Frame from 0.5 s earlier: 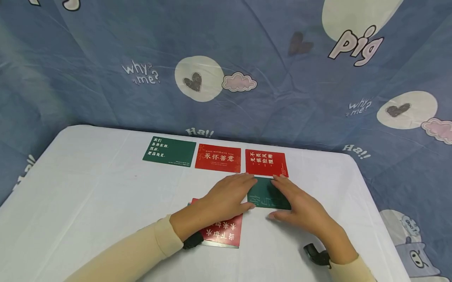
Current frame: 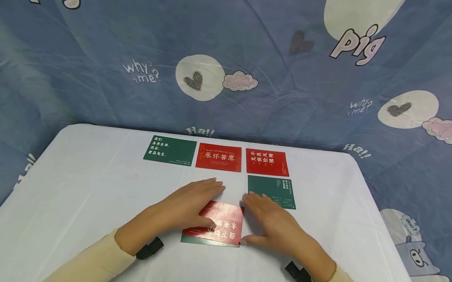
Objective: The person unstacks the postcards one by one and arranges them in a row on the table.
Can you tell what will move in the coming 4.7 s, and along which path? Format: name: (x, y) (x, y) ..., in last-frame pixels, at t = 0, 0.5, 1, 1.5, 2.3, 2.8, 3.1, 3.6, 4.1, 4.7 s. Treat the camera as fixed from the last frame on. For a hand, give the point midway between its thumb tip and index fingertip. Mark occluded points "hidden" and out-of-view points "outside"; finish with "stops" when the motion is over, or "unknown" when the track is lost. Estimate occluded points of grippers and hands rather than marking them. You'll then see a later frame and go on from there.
red postcard with two lines of white characters: (220, 222) (211, 224) (212, 228) (212, 222) (214, 184) (213, 185) (212, 187) (210, 188) (210, 186) (198, 175)
left hand: (214, 205) (198, 220) (197, 226) (199, 221) (203, 185) (203, 186) (203, 187) (202, 189) unknown
right hand: (236, 218) (223, 227) (223, 230) (225, 225) (228, 189) (226, 188) unknown

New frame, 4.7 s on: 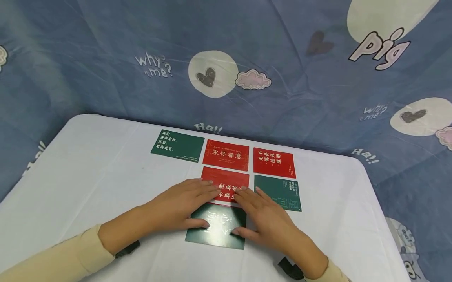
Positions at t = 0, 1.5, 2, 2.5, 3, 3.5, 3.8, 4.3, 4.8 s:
green postcard with large white characters: (217, 226) (212, 226) (212, 224) (207, 211) (177, 191) (162, 179) stops
left hand: (207, 208) (198, 223) (198, 223) (195, 210) (173, 189) (155, 179) (151, 181) (154, 183) (159, 187)
right hand: (227, 213) (223, 231) (223, 229) (220, 216) (197, 195) (175, 186) (172, 186) (173, 185) (177, 190)

